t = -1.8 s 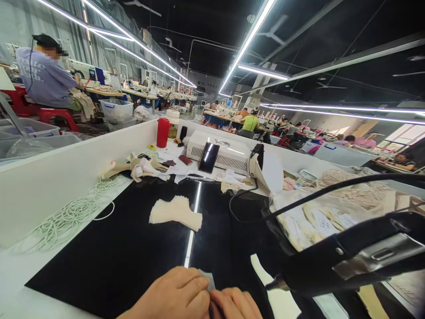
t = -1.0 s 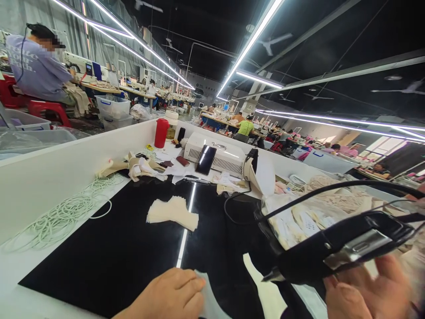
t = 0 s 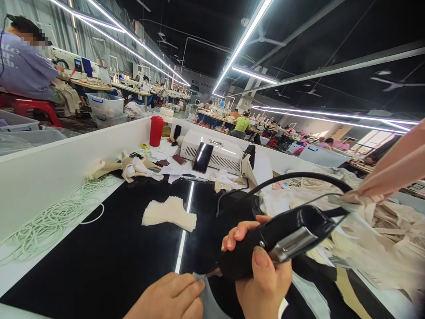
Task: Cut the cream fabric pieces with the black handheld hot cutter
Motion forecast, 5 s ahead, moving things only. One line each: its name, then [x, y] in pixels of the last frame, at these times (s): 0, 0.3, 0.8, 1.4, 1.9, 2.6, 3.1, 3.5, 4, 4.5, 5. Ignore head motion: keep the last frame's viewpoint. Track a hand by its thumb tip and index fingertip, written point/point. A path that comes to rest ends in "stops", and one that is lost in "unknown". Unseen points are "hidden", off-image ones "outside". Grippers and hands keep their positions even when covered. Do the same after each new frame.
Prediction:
black handheld hot cutter: [278, 242] [278, 241] [270, 241] [263, 238] [321, 276] [362, 311] outside hidden [275, 296] [241, 283] [234, 296]
sheer greyish fabric piece: [210, 301] [210, 301] [209, 302] [209, 300] [210, 305] [211, 305] [212, 307] [216, 312] [185, 303] [183, 310] [180, 318]
left hand: [198, 300]/[195, 307] [198, 298]/[196, 307] [202, 303]/[194, 308] [200, 300]/[197, 304] [204, 314]/[211, 310] outside/[209, 309] outside/[210, 312] outside/[216, 307] outside/[168, 296] [160, 315]/[162, 318] [165, 315]/outside
right hand: [254, 241]/[257, 222] [255, 239]/[257, 222] [252, 241]/[253, 221] [244, 236]/[245, 219] [300, 272]/[292, 241] [328, 301]/[313, 265] outside/[319, 272] outside/[315, 265] [251, 288]/[250, 242] [228, 277]/[235, 238] [221, 294]/[228, 243]

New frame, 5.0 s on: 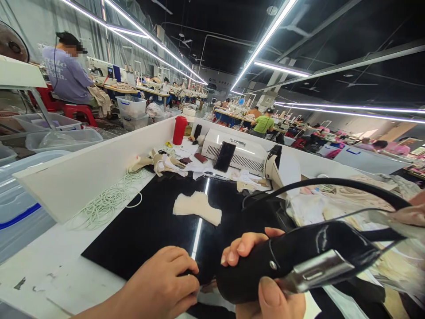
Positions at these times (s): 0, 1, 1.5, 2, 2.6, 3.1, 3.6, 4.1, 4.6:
black handheld hot cutter: [296, 263] [288, 265] [297, 274] [321, 275] [329, 262] [306, 250] [309, 255] [308, 260] [308, 265]
sheer greyish fabric piece: [211, 297] [204, 297] [201, 299] [213, 298] [225, 292] [221, 289] [216, 290] [210, 294] [214, 293]
left hand: [197, 291]/[196, 294] [193, 308]/[196, 301] [187, 295]/[191, 297] [191, 300]/[195, 303] [210, 310]/[234, 281] [201, 317]/[228, 275] outside/[230, 274] outside/[228, 274] [195, 317]/[223, 282]
right hand: [269, 271]/[267, 233] [262, 273]/[261, 236] [266, 278]/[264, 240] [289, 278]/[282, 238] [300, 260]/[301, 235] [283, 247]/[284, 227] [282, 252]/[280, 228] unknown

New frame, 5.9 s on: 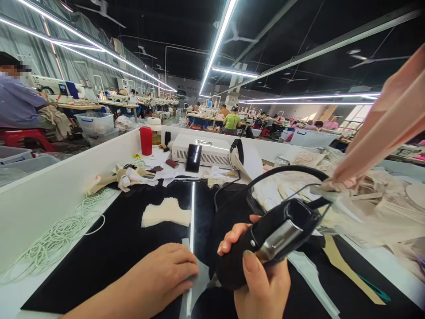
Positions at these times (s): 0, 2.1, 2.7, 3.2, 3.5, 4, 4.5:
black handheld hot cutter: [268, 242] [265, 263] [292, 232] [268, 245] [270, 246] [270, 246] [262, 246]
sheer greyish fabric piece: [197, 281] [201, 281] [207, 279] [206, 281] [207, 281] [207, 274] [207, 274]
left hand: [192, 282]/[202, 278] outside/[215, 286] [201, 295]/[204, 303] [196, 303]/[201, 296] [196, 304]/[203, 295] outside/[207, 299] outside/[209, 299]
right hand: [247, 243]/[251, 223] [239, 268]/[242, 237] [262, 228]/[274, 215] [240, 249]/[247, 225] [239, 245]/[246, 224] [243, 249]/[248, 224] [236, 247]/[243, 227]

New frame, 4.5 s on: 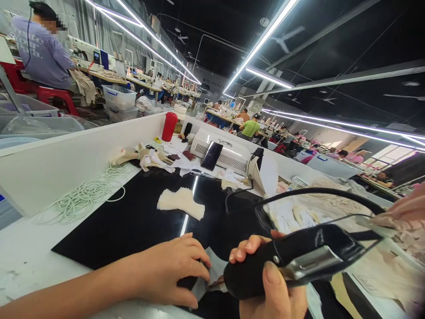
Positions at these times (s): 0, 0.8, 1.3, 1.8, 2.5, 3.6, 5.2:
black handheld hot cutter: [294, 261] [326, 263] [310, 250] [318, 248] [312, 235] [348, 247] [348, 247]
sheer greyish fabric piece: [213, 269] [215, 265] [216, 266] [217, 267] [207, 263] [191, 225] hidden
left hand: [194, 310]/[213, 291] [205, 318]/[213, 293] [210, 318]/[227, 277] [209, 316]/[230, 279] [197, 254]/[205, 249] [196, 226]/[189, 218] [223, 274]/[228, 286]
right hand: [272, 255]/[274, 237] [294, 250]/[297, 236] [286, 240]/[294, 230] [293, 235]/[301, 229] [292, 231]/[293, 224] [205, 226]/[200, 231] unknown

